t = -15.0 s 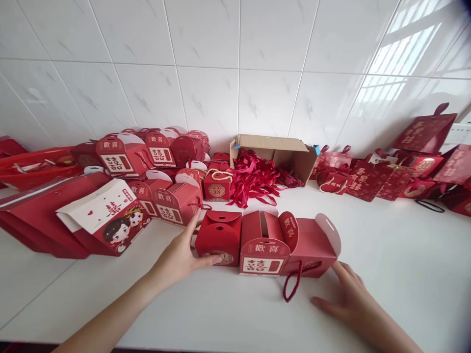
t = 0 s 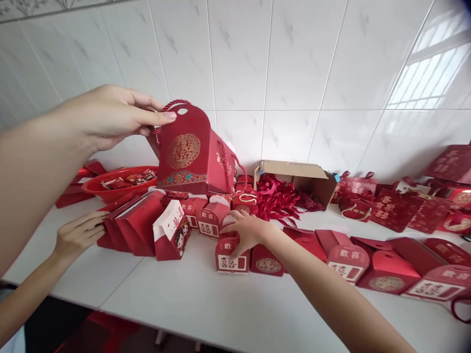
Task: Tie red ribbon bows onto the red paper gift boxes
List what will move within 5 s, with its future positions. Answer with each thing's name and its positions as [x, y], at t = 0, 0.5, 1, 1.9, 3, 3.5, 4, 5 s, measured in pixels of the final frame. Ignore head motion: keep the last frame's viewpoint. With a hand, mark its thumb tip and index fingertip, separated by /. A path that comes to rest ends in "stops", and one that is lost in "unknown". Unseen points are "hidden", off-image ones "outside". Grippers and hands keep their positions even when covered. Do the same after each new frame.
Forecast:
red gift box with gold round emblem: [194, 157] [213, 230] [208, 265] [213, 267] [235, 244] stops
red gift box with gold round emblem: [157, 142] [158, 209] hidden [172, 252] [200, 250] [222, 242] [230, 237] [228, 240]
red gift box with white double-happiness label: [233, 252] [249, 249] [259, 252] [260, 252] [267, 252] [273, 246] stops
left hand: [178, 123]/[173, 123] [194, 202]/[189, 198] [189, 241]/[187, 239] [191, 265]/[189, 248] [206, 257]/[199, 234] [209, 251]/[203, 230] stops
right hand: [236, 263]/[220, 235] [253, 263]/[238, 235] [262, 266]/[245, 237] [221, 272]/[218, 250] [247, 260]/[245, 218] [345, 217]/[350, 224] [335, 217]/[336, 222] unknown

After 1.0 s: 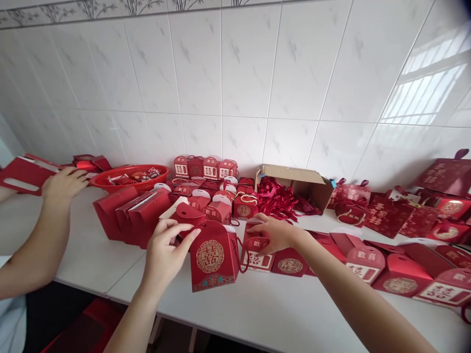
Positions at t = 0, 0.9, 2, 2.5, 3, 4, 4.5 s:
red gift box with gold round emblem: [213, 255] [215, 260] [237, 240] stops
red gift box with gold round emblem: [185, 218] [190, 232] [213, 231] [233, 226] [240, 222] [237, 225] [237, 228]
red gift box with white double-happiness label: [258, 250] [260, 247] [267, 247] [273, 241] stops
left hand: [197, 230]/[195, 229] [194, 257]/[193, 241] [209, 251]/[203, 229] [212, 245]/[207, 225] [213, 245]/[207, 226] [214, 246]/[206, 227] [220, 252]/[211, 227]
right hand: [262, 260]/[246, 233] [223, 264]/[221, 244] [249, 252]/[247, 216] [340, 219]/[345, 226] [331, 219]/[332, 224] unknown

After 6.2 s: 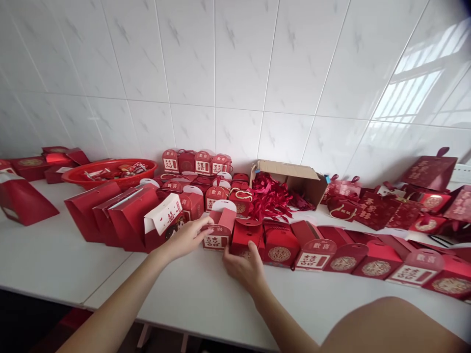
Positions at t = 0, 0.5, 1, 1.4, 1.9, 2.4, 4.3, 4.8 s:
red gift box with white double-happiness label: [219, 228] [251, 233] [269, 234] [282, 240] [387, 212] stops
left hand: [212, 229]/[214, 230] [245, 230]/[246, 232] [261, 231]/[259, 232] [275, 233]/[271, 236] [255, 228]/[253, 212] [188, 305]/[196, 280] unknown
right hand: [229, 257]/[214, 255] [250, 255]/[240, 249] unknown

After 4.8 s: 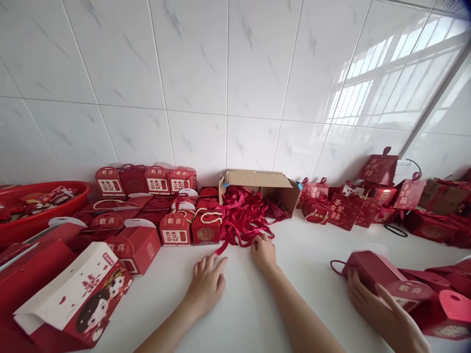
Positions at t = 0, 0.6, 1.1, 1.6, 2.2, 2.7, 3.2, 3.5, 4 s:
red and white cartoon couple gift box: [76, 296] [76, 296] [76, 296] [76, 296] [76, 296] [76, 296] [76, 296] [76, 296] [90, 290]
red satin ribbon: hidden hidden hidden hidden hidden hidden [258, 231] [259, 233] [257, 256]
left hand: [218, 274]/[227, 259] [218, 275]/[227, 260] [218, 274]/[227, 259] [218, 275]/[227, 260] [217, 277]/[226, 260] [219, 276]/[227, 261] [220, 275]/[227, 261] [221, 274]/[226, 260] [86, 313]/outside
right hand: [251, 242]/[253, 241] [257, 242]/[252, 245] [255, 241]/[251, 243] [255, 241]/[251, 244] [258, 245]/[252, 246] [251, 237]/[253, 239] [254, 240]/[251, 225] [252, 235]/[254, 232] [257, 261]/[257, 257]

